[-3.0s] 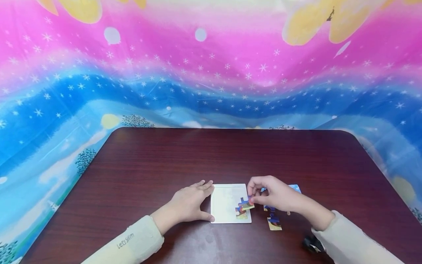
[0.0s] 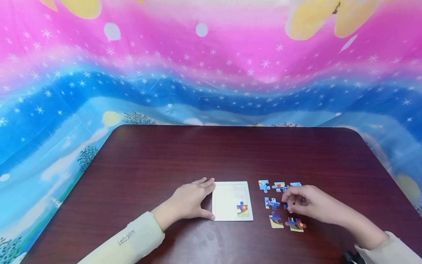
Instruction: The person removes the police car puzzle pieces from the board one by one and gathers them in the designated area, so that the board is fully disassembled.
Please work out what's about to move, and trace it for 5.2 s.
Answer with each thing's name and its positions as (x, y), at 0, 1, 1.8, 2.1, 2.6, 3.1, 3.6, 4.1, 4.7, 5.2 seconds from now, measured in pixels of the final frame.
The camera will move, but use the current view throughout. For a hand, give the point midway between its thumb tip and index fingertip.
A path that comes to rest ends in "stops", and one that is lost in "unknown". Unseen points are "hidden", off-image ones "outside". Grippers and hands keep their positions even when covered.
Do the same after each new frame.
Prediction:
blue, red and yellow puzzle corner piece: (243, 210) (243, 210) (243, 210) (243, 210) (243, 209) (242, 209) (242, 209) (242, 209) (247, 207) (261, 206)
right hand: (287, 207) (257, 202) (244, 205) (241, 206) (240, 207) (240, 207) (240, 210) (241, 210) (245, 206) (259, 206)

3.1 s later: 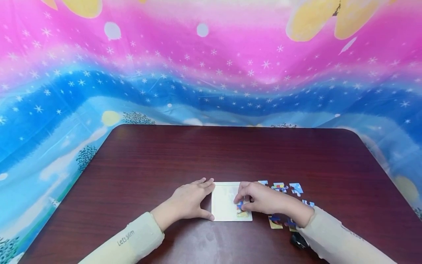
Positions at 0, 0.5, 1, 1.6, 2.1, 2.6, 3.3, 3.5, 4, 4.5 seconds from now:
blue, red and yellow puzzle corner piece: (242, 210) (242, 209) (242, 209) (247, 207) (261, 206) (277, 207) (299, 210) (305, 213) (316, 224) hidden
right hand: (239, 208) (239, 210) (240, 210) (245, 207) (259, 207) (276, 205) (297, 208) (303, 210) (314, 220) unknown

